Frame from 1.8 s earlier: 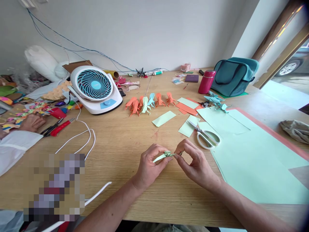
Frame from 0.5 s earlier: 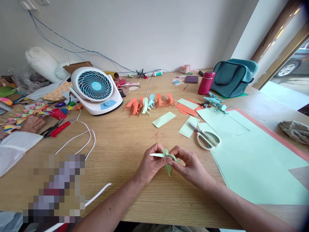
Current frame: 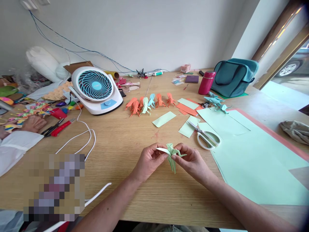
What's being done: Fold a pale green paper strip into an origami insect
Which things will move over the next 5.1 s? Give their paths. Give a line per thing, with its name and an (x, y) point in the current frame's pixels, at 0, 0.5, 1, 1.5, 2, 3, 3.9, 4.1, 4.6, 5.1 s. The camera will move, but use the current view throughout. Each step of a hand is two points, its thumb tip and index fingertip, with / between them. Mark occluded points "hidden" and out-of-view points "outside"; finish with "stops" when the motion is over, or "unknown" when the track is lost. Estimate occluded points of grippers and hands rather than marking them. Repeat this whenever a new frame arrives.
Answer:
pale green origami insect: (171, 153) (172, 153) (171, 155) (171, 153) (171, 153) (173, 153) (175, 153) (176, 153) (176, 155) (178, 156)
left hand: (170, 154)/(168, 153) (171, 153)/(167, 151) (167, 152)/(168, 151) (163, 154)/(165, 152) (161, 155)/(166, 152) (162, 154)/(169, 154) stops

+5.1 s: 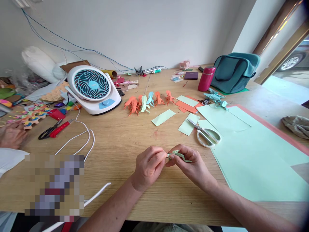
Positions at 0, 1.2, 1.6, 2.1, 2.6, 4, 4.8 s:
left hand: (162, 155)/(168, 156) (169, 160)/(168, 165) (169, 157)/(168, 160) (170, 154)/(167, 159) (170, 153)/(167, 158) (168, 153)/(165, 153) (164, 160)/(172, 157)

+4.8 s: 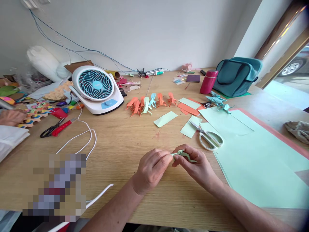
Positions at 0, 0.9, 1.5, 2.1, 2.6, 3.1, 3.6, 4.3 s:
left hand: (168, 161)/(176, 159) (169, 163)/(176, 161) (168, 159)/(174, 160) (169, 160)/(175, 160) (169, 160)/(176, 161) (170, 159)/(176, 161) (171, 156)/(172, 157) (172, 161)/(168, 159)
right hand: (174, 155)/(175, 158) (174, 157)/(174, 160) (174, 158)/(174, 159) (174, 158)/(174, 159) (175, 158)/(175, 159) (175, 157)/(174, 158) (173, 160)/(174, 160) (173, 162)/(175, 165)

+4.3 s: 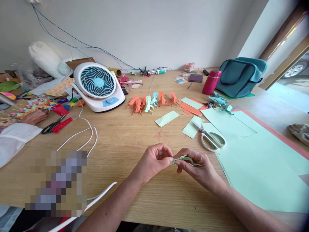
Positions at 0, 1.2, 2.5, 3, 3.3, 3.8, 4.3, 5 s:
left hand: (174, 161)/(170, 158) (173, 161)/(173, 161) (175, 160)/(176, 162) (174, 160)/(175, 161) (172, 159)/(176, 161) (173, 159)/(177, 163) (174, 160)/(178, 162) (176, 159)/(175, 162)
right hand: (175, 162)/(177, 165) (176, 164)/(178, 166) (179, 157)/(180, 162) (178, 157)/(179, 161) (180, 154)/(182, 160) (179, 155)/(180, 160) stops

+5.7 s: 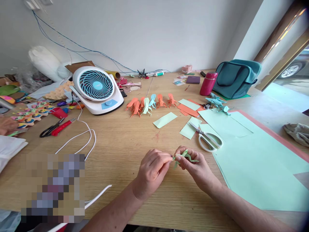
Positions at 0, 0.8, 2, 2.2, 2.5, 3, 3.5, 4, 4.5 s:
left hand: (168, 160)/(174, 162) (169, 160)/(174, 162) (172, 160)/(174, 160) (171, 160)/(174, 160) (171, 160)/(171, 161) (172, 159)/(171, 162) (172, 158)/(172, 161) stops

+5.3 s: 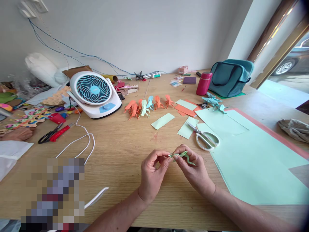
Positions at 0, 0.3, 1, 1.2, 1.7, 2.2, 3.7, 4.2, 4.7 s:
pale green origami insect: (182, 155) (182, 155) (181, 155) (181, 155) (181, 155) (181, 155) (176, 154) (175, 153) (174, 153)
left hand: (170, 157)/(170, 159) (170, 158)/(169, 160) (170, 158)/(169, 162) (170, 158)/(169, 159) (169, 159)/(169, 163) (168, 156)/(169, 161) (166, 156)/(163, 162) (164, 155)/(162, 161) (170, 158)/(168, 155)
right hand: (174, 154)/(174, 159) (174, 155)/(174, 160) (172, 156)/(174, 161) (172, 155)/(173, 160) (172, 156)/(173, 160) (172, 156)/(173, 160) (171, 157)/(170, 154) stops

